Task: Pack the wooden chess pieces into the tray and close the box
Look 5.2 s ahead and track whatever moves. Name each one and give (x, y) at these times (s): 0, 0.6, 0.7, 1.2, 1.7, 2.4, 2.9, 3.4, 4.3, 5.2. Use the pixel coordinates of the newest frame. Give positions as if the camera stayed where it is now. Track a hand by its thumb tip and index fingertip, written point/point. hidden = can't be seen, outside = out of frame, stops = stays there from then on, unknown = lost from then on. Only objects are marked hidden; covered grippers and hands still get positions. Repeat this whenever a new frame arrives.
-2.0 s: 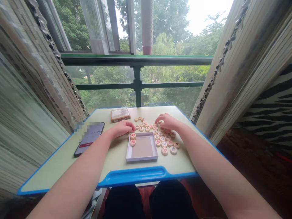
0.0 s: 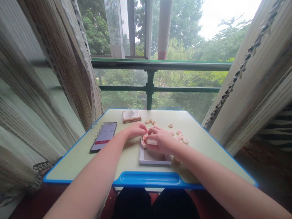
left hand: (144, 134)/(146, 134) (145, 133)/(147, 134) (145, 133)/(147, 134) (145, 130)/(147, 133) (145, 131)/(147, 133) (146, 132)/(148, 135) (149, 132)/(153, 135) (149, 127)/(151, 128) stops
right hand: (147, 145)/(145, 142) (147, 144)/(147, 143) (148, 144)/(147, 143) (148, 144)/(147, 143) (150, 140)/(150, 140) (160, 125)/(161, 128) (177, 128)/(172, 129) (183, 122)/(178, 122) (179, 131)/(175, 129) (177, 132)/(175, 130)

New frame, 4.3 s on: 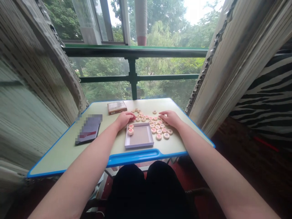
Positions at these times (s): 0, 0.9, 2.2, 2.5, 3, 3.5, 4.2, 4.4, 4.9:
round wooden chess piece with red character: hidden hidden hidden hidden (151, 120) (143, 139) (140, 138) (139, 139) (136, 139)
left hand: (135, 117)/(136, 118) (133, 117)/(135, 118) (134, 117)/(136, 118) (134, 118)/(136, 118) (136, 119)/(136, 120) (131, 120)/(130, 122) (129, 126)/(129, 126) stops
right hand: (161, 116)/(158, 115) (160, 117)/(158, 116) (160, 114)/(160, 111) (160, 112)/(161, 108) (150, 118)/(150, 112) (142, 139)/(141, 135) (140, 139)/(142, 136) (140, 140)/(140, 137) (138, 139)/(136, 139)

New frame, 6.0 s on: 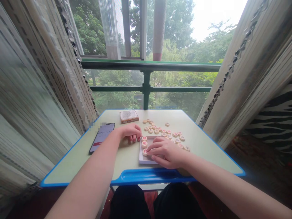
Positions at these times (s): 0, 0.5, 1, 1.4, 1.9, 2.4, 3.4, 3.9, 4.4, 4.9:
left hand: (142, 137)/(141, 137) (142, 137)/(140, 137) (142, 136)/(139, 136) (142, 137)/(140, 136) (142, 137)/(140, 137) (142, 138)/(141, 138) (146, 124)/(145, 123) (149, 130)/(148, 128) (148, 130)/(148, 128) (148, 130)/(148, 125)
right hand: (153, 157)/(145, 157) (154, 158)/(144, 157) (153, 158)/(147, 155) (154, 156)/(147, 147) (154, 158)/(146, 146) (168, 126)/(168, 131) (178, 133)/(174, 131) (175, 131)/(174, 132) (175, 132)/(170, 129) (173, 132)/(169, 130)

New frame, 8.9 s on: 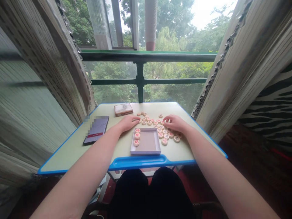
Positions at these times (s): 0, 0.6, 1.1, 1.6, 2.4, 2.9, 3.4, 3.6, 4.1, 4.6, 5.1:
round wooden chess piece with red character: hidden hidden (162, 124) (154, 126) (138, 139) stops
left hand: (139, 121)/(141, 119) (138, 120)/(140, 120) (138, 121)/(141, 118) (141, 120)/(137, 124) (145, 119)/(139, 126) (144, 118)/(137, 125) (144, 119)/(137, 125) (144, 118)/(137, 125) (143, 119)/(135, 125) (141, 122)/(137, 127) (140, 125)/(142, 128)
right hand: (162, 123)/(163, 123) (163, 122)/(164, 122) (163, 123)/(163, 123) (155, 127)/(156, 126) (137, 143)/(135, 139) (139, 142)/(138, 142) (139, 141)/(139, 142) (138, 141)/(138, 142) (145, 131)/(142, 127) (160, 117)/(158, 115) (160, 119)/(159, 119)

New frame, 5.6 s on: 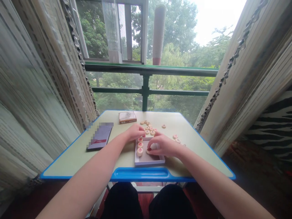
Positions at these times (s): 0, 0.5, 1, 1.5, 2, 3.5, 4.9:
round wooden chess piece with red character: (149, 151) (149, 155) (146, 156) (143, 157) (141, 157) (138, 158) (137, 158)
right hand: (151, 152)/(149, 150) (150, 154)/(150, 151) (148, 155)/(148, 155) (146, 156)/(146, 156) (145, 153)/(146, 155) (142, 158)/(147, 157) (160, 126)/(160, 129)

